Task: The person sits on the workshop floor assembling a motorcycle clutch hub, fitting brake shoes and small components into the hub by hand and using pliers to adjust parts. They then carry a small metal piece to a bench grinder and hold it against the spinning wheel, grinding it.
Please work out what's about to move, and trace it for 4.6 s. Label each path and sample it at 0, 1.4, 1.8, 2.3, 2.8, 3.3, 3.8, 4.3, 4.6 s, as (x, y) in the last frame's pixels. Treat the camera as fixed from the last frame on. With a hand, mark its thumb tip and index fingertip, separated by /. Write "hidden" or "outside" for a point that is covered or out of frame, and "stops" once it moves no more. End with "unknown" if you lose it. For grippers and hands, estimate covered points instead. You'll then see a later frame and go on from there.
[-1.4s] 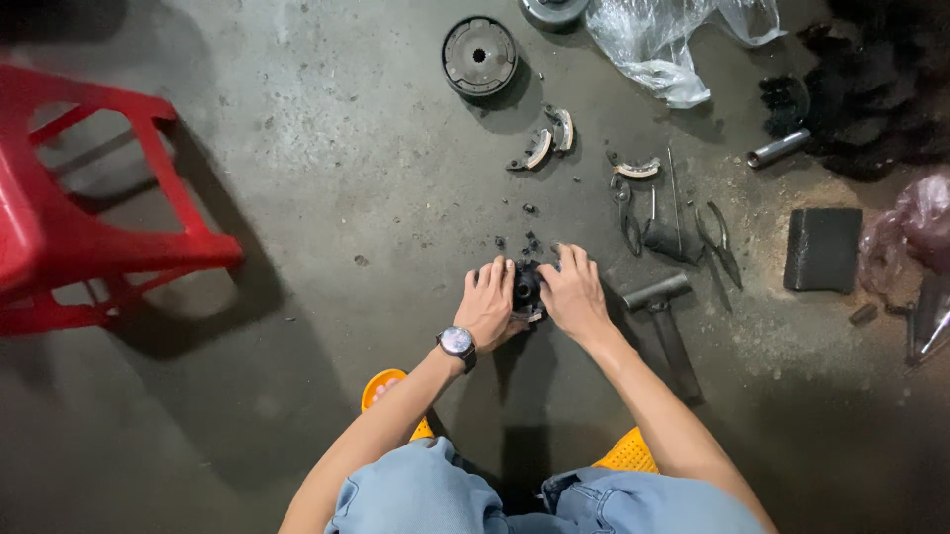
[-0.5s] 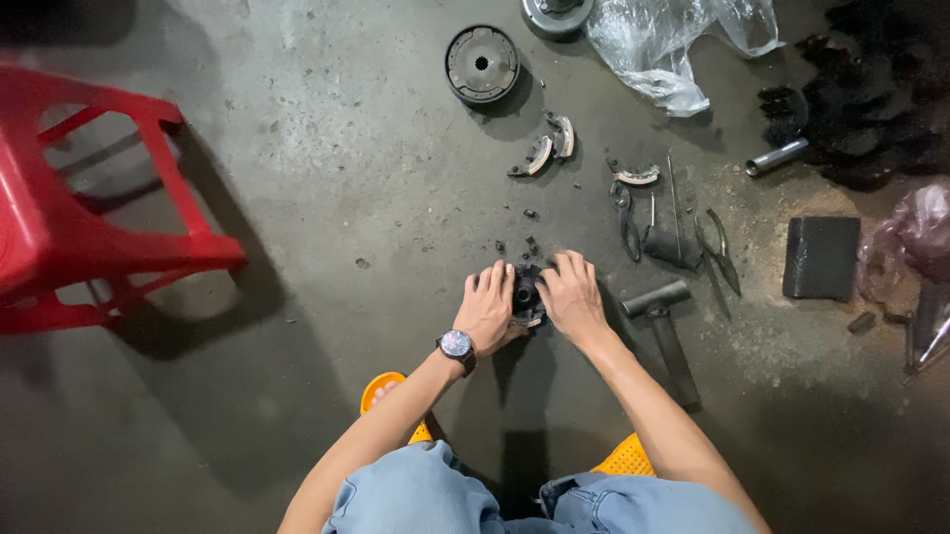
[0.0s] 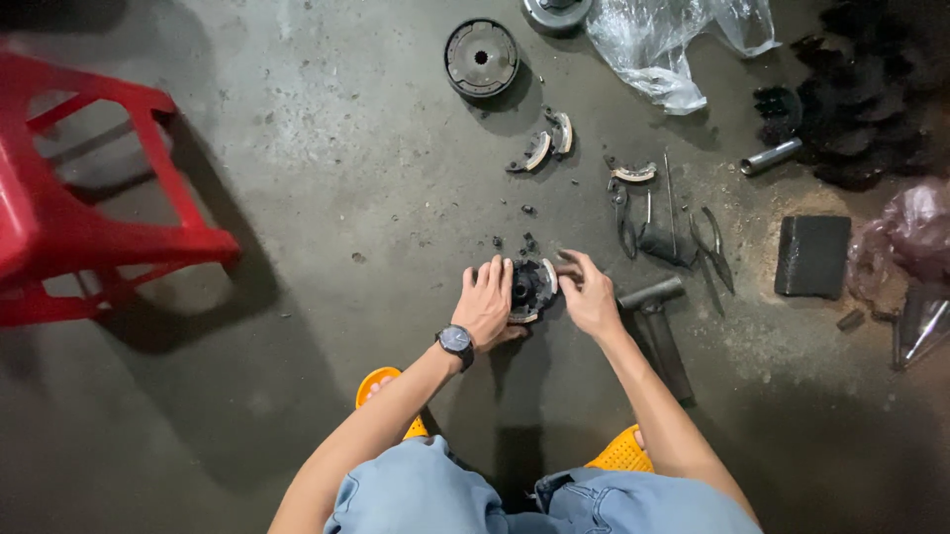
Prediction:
black clutch hub: (522, 291) (561, 291) (557, 298) (537, 287) stops
curved clutch shoe: (549, 276) (577, 284) (571, 286) (556, 272) (556, 267) (564, 274) (573, 282) stops
left hand: (520, 333)/(507, 260) (575, 334)/(562, 253) (574, 337)/(559, 262) (541, 321)/(525, 252) (535, 321)/(515, 262) (532, 322)/(506, 264) (522, 319)/(505, 268) (528, 309)/(511, 258) (523, 307)/(507, 257)
right hand: (563, 275)/(563, 252) (577, 315)/(578, 259) (572, 316)/(575, 263) (562, 279)/(580, 256) (542, 274)/(566, 262) (530, 244)/(540, 236) (529, 242)/(540, 235) (583, 235)/(583, 228) (609, 226)/(611, 216)

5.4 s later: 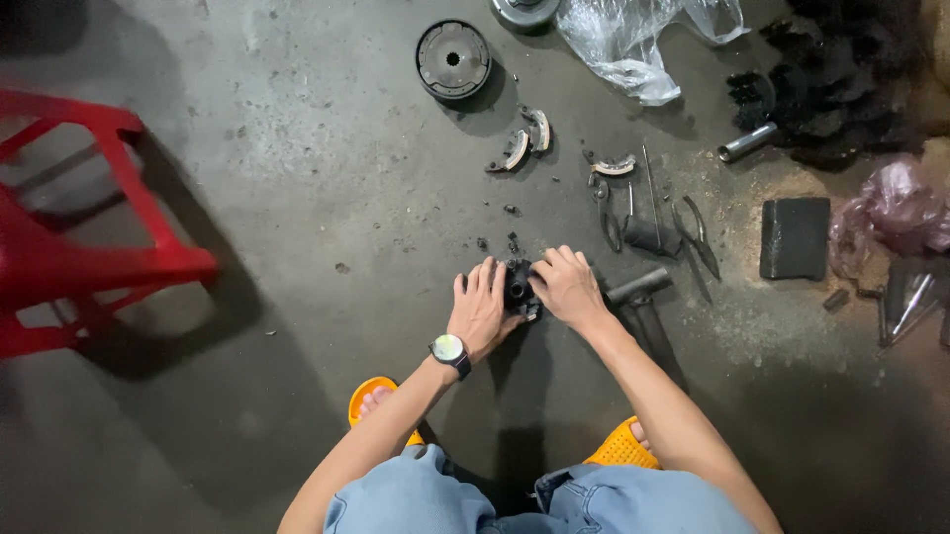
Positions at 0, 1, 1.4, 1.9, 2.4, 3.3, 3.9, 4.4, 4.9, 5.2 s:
black clutch hub: (518, 289) (517, 289) (518, 288) (518, 287) (521, 288) (555, 281) (553, 295) (524, 296) stops
curved clutch shoe: hidden hidden hidden (552, 290) (545, 276) (564, 269) (568, 282) (543, 279) (543, 278) (549, 290)
left hand: (521, 320)/(499, 262) (519, 320)/(500, 262) (520, 318)/(500, 262) (520, 320)/(499, 261) (525, 321)/(504, 258) (565, 330)/(553, 239) (569, 328)/(557, 249) (522, 335)/(509, 266) stops
right hand: (531, 280)/(534, 269) (536, 287)/(533, 277) (537, 278)/(536, 267) (551, 269)/(557, 251) (561, 273)/(566, 247) (566, 312)/(567, 249) (564, 305)/(563, 256) (534, 284)/(557, 260) (536, 278)/(555, 266) (531, 228)/(542, 214)

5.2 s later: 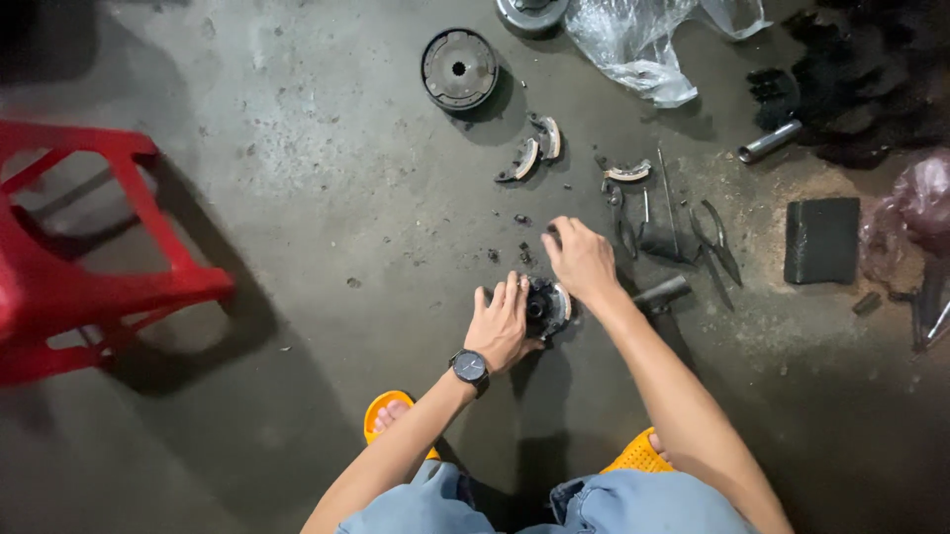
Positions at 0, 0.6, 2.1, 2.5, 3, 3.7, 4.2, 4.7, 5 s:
black clutch hub: (539, 307) (537, 306) (542, 302) (539, 305) (542, 302) (567, 321) (568, 292) (568, 304) (567, 326)
curved clutch shoe: (563, 303) (557, 284) (571, 288) (578, 296) (587, 306) (609, 312) (576, 280) (576, 291) (580, 354)
curved clutch shoe: hidden hidden (554, 326) (551, 329) (551, 328) (562, 359) hidden hidden hidden
left hand: (540, 348)/(523, 277) (548, 341)/(521, 279) (545, 343)/(520, 278) (544, 342)/(520, 278) (542, 344)/(520, 277) (571, 375)/(554, 281) (583, 363)/(561, 244) (584, 366)/(573, 265) (584, 377)/(577, 273)
right hand: (543, 241)/(554, 225) (545, 293)/(565, 280) (568, 288)/(567, 275) (556, 298)/(556, 286) (596, 285)/(606, 268) (616, 296)/(583, 288) (576, 343)/(581, 257) (582, 342)/(582, 268) (603, 315)/(578, 256)

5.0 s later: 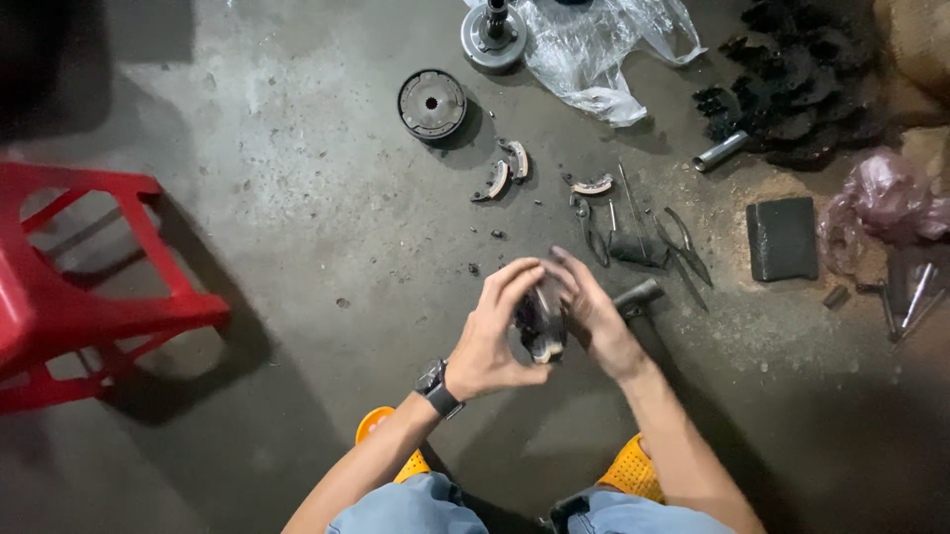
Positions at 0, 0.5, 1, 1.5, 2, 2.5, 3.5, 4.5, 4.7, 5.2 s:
black clutch hub: (536, 320) (542, 309) (542, 324) (535, 320) (531, 316) (524, 309) (516, 310) (516, 290) stops
curved clutch shoe: (548, 344) hidden hidden hidden hidden (540, 312) (539, 312) (535, 304) (535, 305) (530, 295)
curved clutch shoe: hidden hidden hidden hidden hidden hidden (507, 287) (500, 267) (491, 271) (491, 271)
thin dark pointed tool: (692, 285) (692, 285) (692, 285) (692, 285) (692, 285) (692, 285) (692, 285) (690, 273) (746, 295) (565, 317)
small dark spring: (473, 268) (473, 268) (473, 268) (473, 268) (473, 268) (473, 268) (487, 241) stops
left hand: (549, 362)/(534, 263) (547, 372)/(530, 253) (549, 385)/(544, 273) (549, 391)/(534, 273) (539, 371)/(534, 274) (529, 339)/(509, 271) (485, 257)/(479, 242) (515, 303)/(491, 255) (498, 312)/(481, 266) (513, 331)/(504, 255)
right hand: (564, 304)/(542, 254) (545, 362)/(550, 254) (548, 369)/(550, 268) (567, 339)/(534, 275) (538, 346)/(536, 273) (616, 302)/(617, 289) (510, 243)/(517, 236) (692, 298)/(708, 291) (748, 313)/(757, 304) (578, 325)/(577, 305)

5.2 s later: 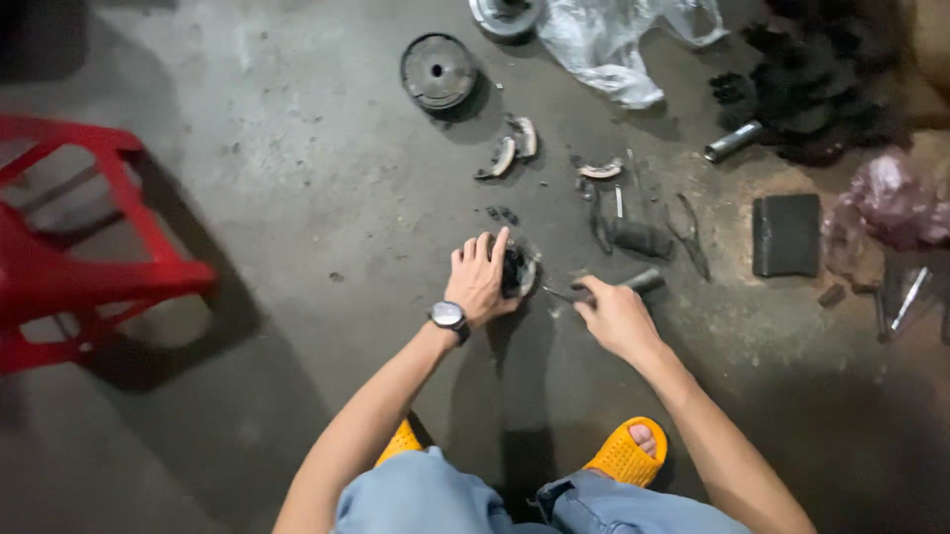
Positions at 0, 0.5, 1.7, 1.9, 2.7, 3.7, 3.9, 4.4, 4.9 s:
black clutch hub: (514, 270) hidden hidden hidden (520, 292) (534, 286) (531, 286) (524, 287) (517, 288)
curved clutch shoe: (530, 273) hidden hidden (525, 252) hidden (526, 261) stops
left hand: (511, 309)/(507, 231) (506, 293)/(497, 245) (500, 281)/(486, 246) (496, 277)/(488, 241) (509, 300)/(547, 257) (502, 294)/(499, 295) (504, 299)/(503, 295) (504, 297)/(503, 295) (517, 292)/(506, 287)
right hand: (578, 305)/(577, 285) (496, 275)/(491, 245) (495, 278)/(496, 275) (493, 271)/(498, 268) (590, 312)/(591, 300) (506, 278)/(514, 274) (512, 294)/(516, 287) (517, 289)/(523, 289) (548, 289)/(547, 275)

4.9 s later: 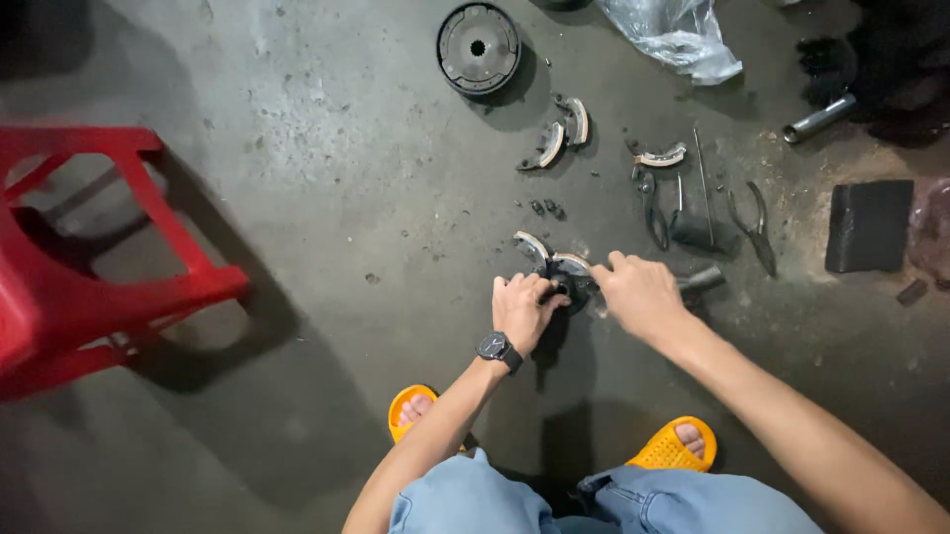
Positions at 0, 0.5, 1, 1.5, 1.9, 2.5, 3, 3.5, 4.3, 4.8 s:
curved clutch shoe: (572, 264) (570, 256) (616, 273) (619, 275) (619, 273) (618, 269) (618, 269) (618, 269) (618, 269) hidden
thin dark pointed tool: hidden hidden (683, 242) (799, 270) stops
small dark metal piece: hidden hidden hidden hidden hidden (595, 289) (582, 301) (648, 259) hidden hidden
left hand: (565, 297)/(553, 290) (547, 301)/(546, 298) (568, 301)/(556, 293) (531, 282)/(538, 263) (538, 309)/(543, 288) (530, 290)/(527, 275) (540, 284)/(537, 274) (528, 228)/(526, 218) unknown
right hand: (601, 295)/(600, 280) (557, 286)/(564, 284) (695, 256)/(696, 234) (636, 276)/(641, 261) (582, 266)/(581, 254) (592, 293)/(597, 281) (578, 315)/(589, 310) (637, 264)/(642, 251) unknown

